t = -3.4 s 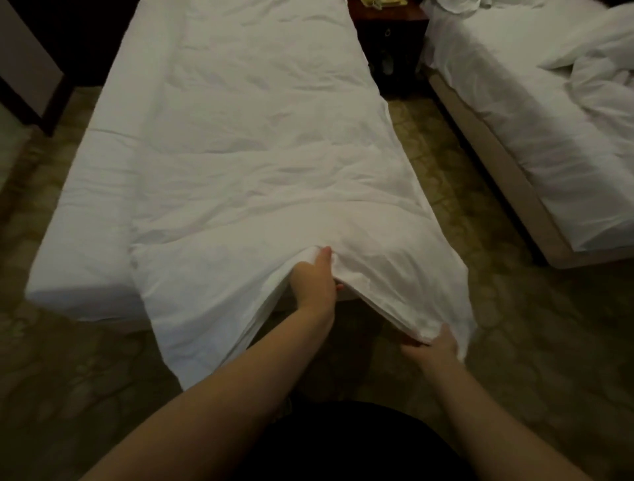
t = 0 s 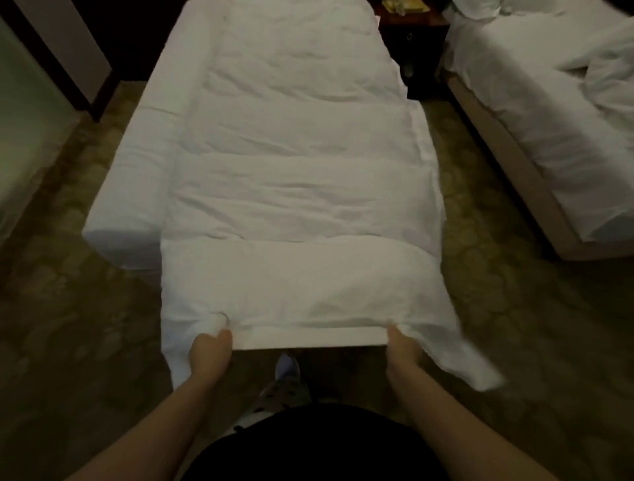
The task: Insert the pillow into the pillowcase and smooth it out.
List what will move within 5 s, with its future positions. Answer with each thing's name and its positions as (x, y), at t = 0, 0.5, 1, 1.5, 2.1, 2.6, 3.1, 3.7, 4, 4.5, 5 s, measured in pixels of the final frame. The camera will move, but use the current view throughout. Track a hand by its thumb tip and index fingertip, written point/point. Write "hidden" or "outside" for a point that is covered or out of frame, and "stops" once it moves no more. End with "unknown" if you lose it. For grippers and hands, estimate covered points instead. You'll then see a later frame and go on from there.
white duvet: (302, 164) (304, 161) (312, 157) (325, 150) (342, 141) (334, 127) (349, 100) (376, 117) (379, 118) (395, 109) (379, 99)
left hand: (225, 333)/(222, 343) (221, 283)/(216, 308) (333, 264)/(356, 272) (347, 236)/(354, 240) (350, 218)/(362, 238) (343, 179)/(354, 191) (356, 141)/(365, 142) (343, 152)/(351, 148) (336, 155)/(345, 151) (327, 143)/(336, 138) (309, 159)/(303, 169)
right hand: (389, 321)/(393, 339) (400, 280)/(399, 298) (380, 239)/(374, 247) (403, 230)/(400, 238) (410, 248)/(440, 239) (441, 216)/(440, 219) (452, 225)/(446, 215) (493, 232)/(482, 236) (488, 258)/(486, 259) (551, 199)/(541, 205) (538, 181)/(532, 193)

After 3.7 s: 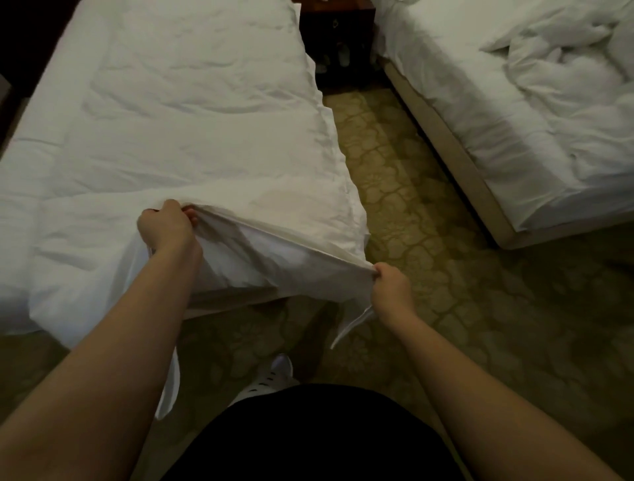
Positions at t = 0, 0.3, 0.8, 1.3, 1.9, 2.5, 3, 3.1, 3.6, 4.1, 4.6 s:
white duvet: (203, 164) (209, 162) (212, 159) (200, 148) (213, 162) (251, 117) (259, 94) (260, 85) (250, 71) (235, 38) (238, 8)
left hand: (171, 210)/(175, 207) (160, 216)/(165, 213) (144, 203)/(148, 198) (128, 225)/(134, 232) (196, 245)/(202, 241) (186, 85)/(183, 97) (202, 3)/(191, 10) outside outside outside outside
right hand: (377, 273)/(366, 278) (380, 299)/(378, 300) (424, 237)/(413, 246) (402, 221)/(395, 238) (334, 180)/(368, 181) (350, 48)/(373, 61) (339, 10)/(356, 20) outside/(353, 12) outside outside outside

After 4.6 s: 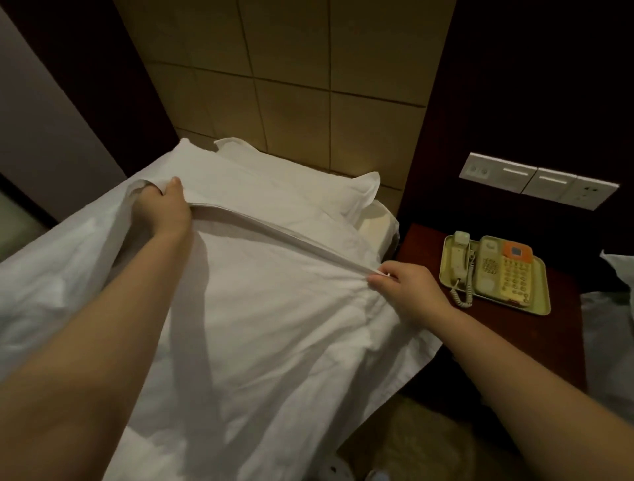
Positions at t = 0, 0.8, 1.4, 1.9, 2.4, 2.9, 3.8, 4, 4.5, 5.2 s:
white duvet: (223, 312) (251, 291) (209, 303) (186, 337) (186, 337) (184, 340) (195, 216) (195, 225) (204, 237) (195, 233)
left hand: (170, 175)/(170, 185) (286, 178)/(288, 187) (296, 188)/(279, 181) (262, 210)/(238, 201) (126, 306)/(102, 298) (123, 292)/(104, 282) (162, 134)/(147, 127) (171, 151)/(160, 151) (167, 171)/(165, 182) (194, 158)/(191, 149)
right hand: (366, 275)/(377, 289) (388, 242)/(393, 248) (376, 236)/(377, 236) (321, 206)/(313, 193) (179, 261)/(166, 243) (158, 299)/(140, 268) (196, 132)/(198, 142) (202, 160)/(205, 168) (199, 171)/(201, 177) (197, 151)/(199, 160)

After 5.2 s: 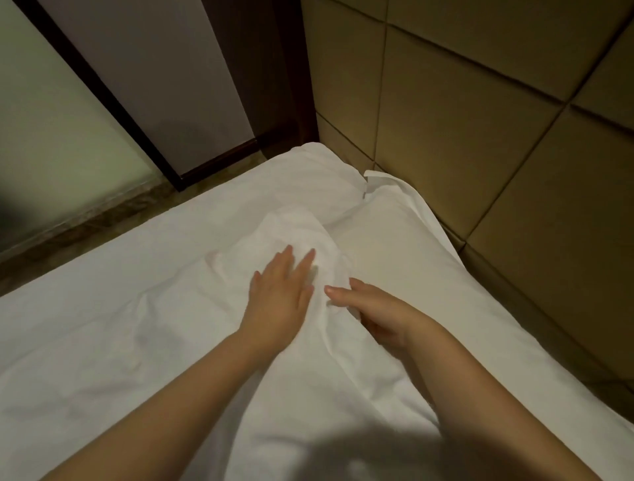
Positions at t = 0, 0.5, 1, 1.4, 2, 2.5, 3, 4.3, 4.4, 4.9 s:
white duvet: (267, 382) (244, 425) (248, 471) (237, 469) (308, 456) outside outside outside outside outside
left hand: (310, 279)/(312, 245) (353, 382)/(374, 362) (375, 405)/(388, 381) (373, 397)/(382, 367) (433, 366)/(433, 350) outside outside outside outside outside
right hand: (319, 291)/(318, 285) (396, 437)/(387, 396) outside outside outside outside outside outside outside outside

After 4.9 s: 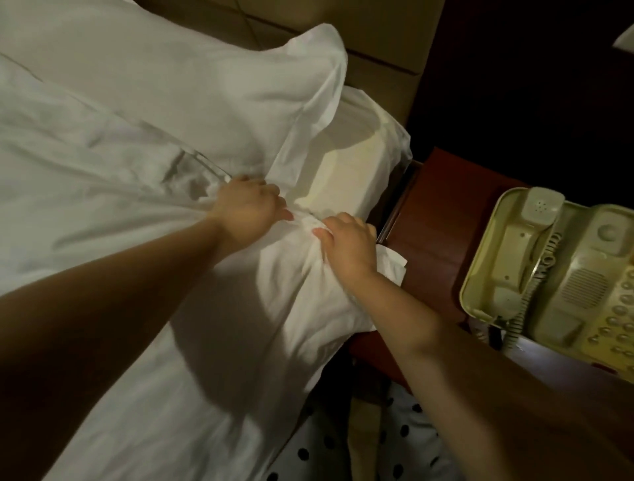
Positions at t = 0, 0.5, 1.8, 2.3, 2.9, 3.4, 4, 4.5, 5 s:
white duvet: (149, 288) (95, 298) outside outside outside outside outside outside outside
left hand: (293, 205)/(280, 200) (254, 217)/(249, 197) outside outside outside outside outside outside outside
right hand: (317, 223)/(322, 222) (311, 220)/(317, 202) outside outside outside outside outside outside outside

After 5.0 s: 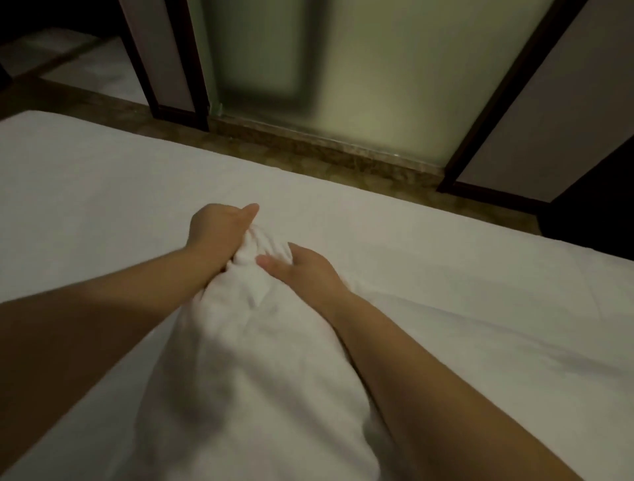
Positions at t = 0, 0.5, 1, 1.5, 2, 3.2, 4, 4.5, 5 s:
white duvet: (292, 387) (365, 419) (404, 445) outside outside hidden hidden hidden hidden
left hand: (254, 204)/(248, 232) (322, 268)/(314, 237) (316, 317)/(298, 295) (355, 386)/(350, 342) outside unknown
right hand: (255, 255)/(262, 259) (294, 271)/(300, 252) (415, 321)/(428, 334) (379, 393)/(402, 347) outside unknown

